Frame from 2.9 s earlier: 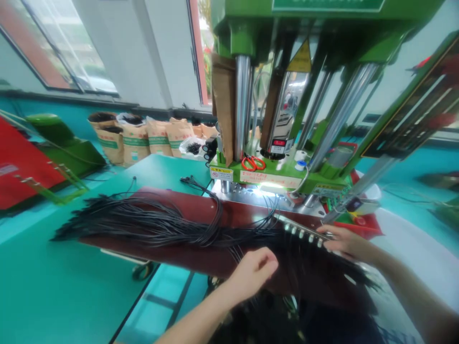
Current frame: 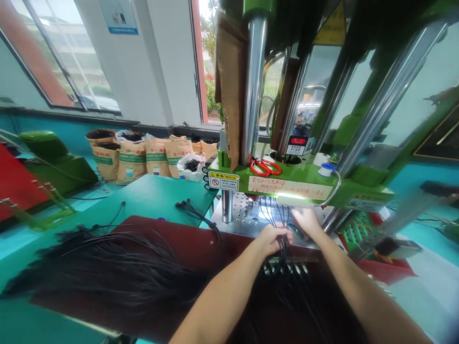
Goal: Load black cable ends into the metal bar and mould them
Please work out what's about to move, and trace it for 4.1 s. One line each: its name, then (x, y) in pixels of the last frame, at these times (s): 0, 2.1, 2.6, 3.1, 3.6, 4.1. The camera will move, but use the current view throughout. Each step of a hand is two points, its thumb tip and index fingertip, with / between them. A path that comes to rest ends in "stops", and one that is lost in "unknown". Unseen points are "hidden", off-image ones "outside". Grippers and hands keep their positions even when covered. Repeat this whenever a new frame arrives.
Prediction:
metal cable holder bar: hidden hidden hidden (277, 222) (287, 239) (289, 241)
bunch of black cables: (283, 243) (283, 232) (302, 253) (291, 326) (161, 211) (192, 215)
left hand: (291, 230)/(287, 227) (290, 220)/(292, 223) (300, 227)/(312, 234) (312, 321)/(313, 332) (154, 192)/(156, 197) (188, 201)/(186, 209)

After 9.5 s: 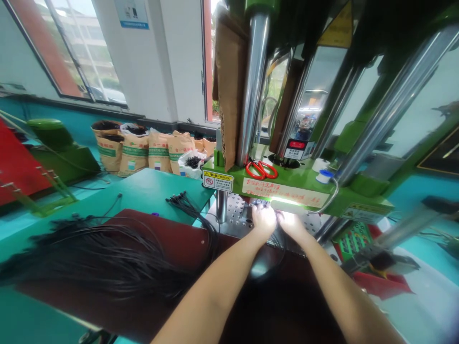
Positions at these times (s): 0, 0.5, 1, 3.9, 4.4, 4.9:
bunch of black cables: (280, 250) (277, 248) (276, 243) (281, 266) stops
left hand: (275, 212)/(273, 211) (268, 211)/(269, 211) (271, 209)/(269, 205) (170, 335)/(163, 318) (170, 333)/(161, 322) (168, 334)/(160, 321)

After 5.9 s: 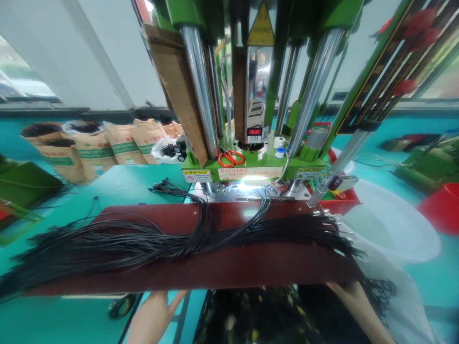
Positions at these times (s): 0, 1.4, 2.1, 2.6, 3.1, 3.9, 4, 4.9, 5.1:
bunch of black cables: hidden (301, 212) (313, 221) (317, 222) (319, 246) (327, 242) (331, 254) (326, 303) (315, 307)
left hand: (184, 289)/(174, 287) (293, 220)/(285, 227) (298, 220)/(297, 222) (298, 222)/(298, 224) (306, 237)/(304, 236) (305, 241)/(305, 245) (311, 256)/(313, 264) (344, 312)/(338, 325) (343, 343)/(319, 295)
right hand: (327, 276)/(329, 270) (341, 298)/(332, 274) (337, 218)/(340, 221) (359, 213)/(363, 222) (354, 241)/(349, 244) (367, 234)/(353, 222) (367, 234)/(347, 229) (313, 244)/(301, 246) (310, 251)/(313, 264)

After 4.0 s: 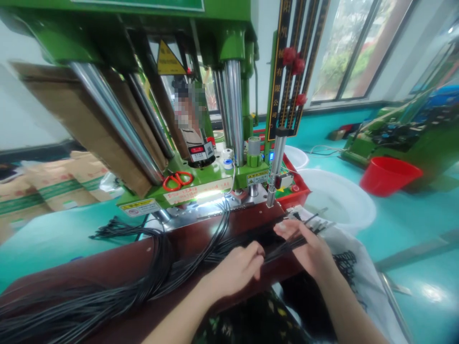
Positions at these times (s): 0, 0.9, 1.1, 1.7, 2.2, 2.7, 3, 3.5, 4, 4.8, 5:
metal cable holder bar: (215, 214) (215, 214) (215, 214) (215, 214) (215, 214) (215, 214) (215, 214) (226, 210) (236, 221) (255, 233) (254, 232)
bunch of black cables: (276, 249) (272, 301) (263, 310) outside (262, 287) (276, 293) (275, 294) (241, 267) (236, 271) (252, 267) (252, 267)
left hand: (262, 257)/(265, 264) (287, 304)/(287, 318) (284, 337)/(271, 294) outside (265, 278)/(274, 282) (287, 280)/(293, 300) (282, 263)/(288, 278) (247, 246)/(250, 255) (248, 249)/(244, 257) (267, 260)/(260, 267) (267, 260)/(260, 268)
right hand: (299, 222)/(285, 222) (257, 247)/(249, 252) (253, 254)/(260, 266) (279, 210)/(285, 219) (260, 278)/(271, 286) (261, 255)/(247, 259) (250, 262)/(241, 259) (251, 209)/(242, 204) (250, 232)/(252, 233) (268, 249)/(263, 240) (269, 249)/(263, 240)

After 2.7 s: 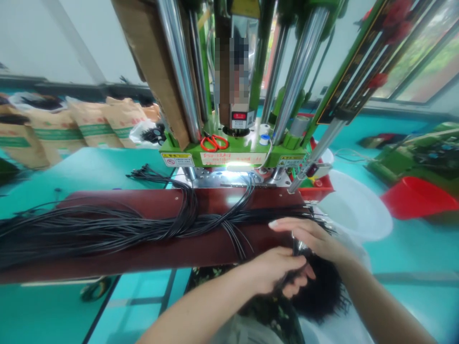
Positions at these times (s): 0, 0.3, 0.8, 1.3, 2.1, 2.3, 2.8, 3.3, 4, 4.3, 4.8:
metal cable holder bar: (238, 187) (238, 187) (248, 186) (260, 197) (278, 212) (277, 210) (276, 212) (275, 211) (277, 210) (271, 214) (268, 218)
bunch of black cables: (296, 266) (291, 266) (262, 236) (256, 237) (270, 240) (270, 239) (263, 238) (264, 240) (254, 237) (264, 244) (264, 245)
left hand: (311, 258)/(311, 276) (305, 244)/(305, 258) (271, 220)/(269, 229) (273, 223)/(264, 229) (286, 237)/(277, 242) (287, 237)/(277, 242) (275, 225)/(276, 233) (281, 230)/(275, 238) (263, 220)/(266, 234) (273, 231)/(266, 246) (272, 234)/(266, 249)
right hand: (292, 230)/(274, 230) (274, 234)/(264, 230) (273, 191)/(264, 184) (272, 210)/(272, 212) (290, 228)/(282, 220) (291, 229)/(283, 220) (289, 230)/(282, 222) (289, 232)/(283, 224) (290, 230)/(284, 223) (289, 233)/(281, 224) (285, 238)/(278, 226)

